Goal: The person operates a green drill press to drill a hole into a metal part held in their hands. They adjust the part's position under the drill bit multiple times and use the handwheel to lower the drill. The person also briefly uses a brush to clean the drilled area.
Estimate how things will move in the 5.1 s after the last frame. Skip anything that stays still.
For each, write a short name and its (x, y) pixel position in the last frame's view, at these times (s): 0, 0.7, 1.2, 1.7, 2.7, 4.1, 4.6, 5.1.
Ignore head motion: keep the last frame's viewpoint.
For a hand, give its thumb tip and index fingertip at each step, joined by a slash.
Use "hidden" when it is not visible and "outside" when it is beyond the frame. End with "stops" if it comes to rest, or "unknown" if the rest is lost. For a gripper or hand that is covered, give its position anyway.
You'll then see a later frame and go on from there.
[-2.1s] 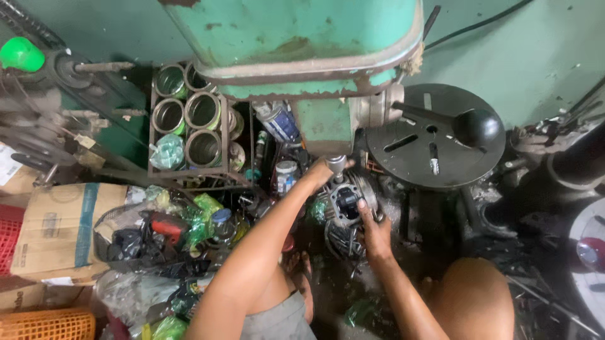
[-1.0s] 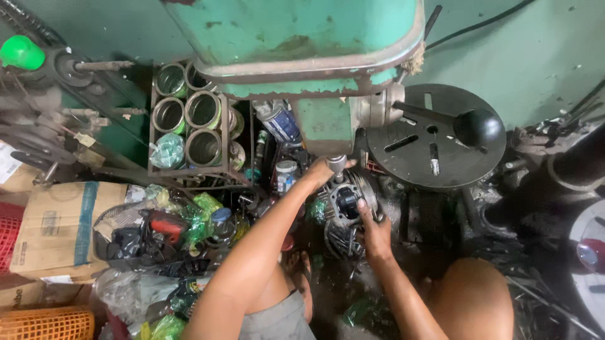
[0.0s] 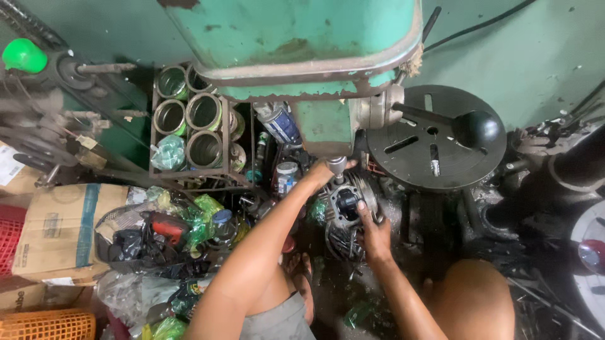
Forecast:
finned metal engine cylinder head: (352, 201) (351, 200) (352, 201) (352, 200) (365, 203) (352, 199) stops
left hand: (358, 164)/(344, 158) (359, 164)/(344, 158) (349, 163)/(334, 162) (505, 258)/(518, 239) (604, 275)/(596, 256) (323, 161)/(325, 156) (355, 162)/(347, 158) (358, 159)/(347, 156)
right hand: (355, 197)/(365, 202) (360, 201)/(369, 202) (360, 198)/(376, 205) (359, 202)/(368, 201) (373, 198)/(379, 198) (362, 200)/(374, 203) (359, 198)/(363, 208) (359, 203)/(368, 206)

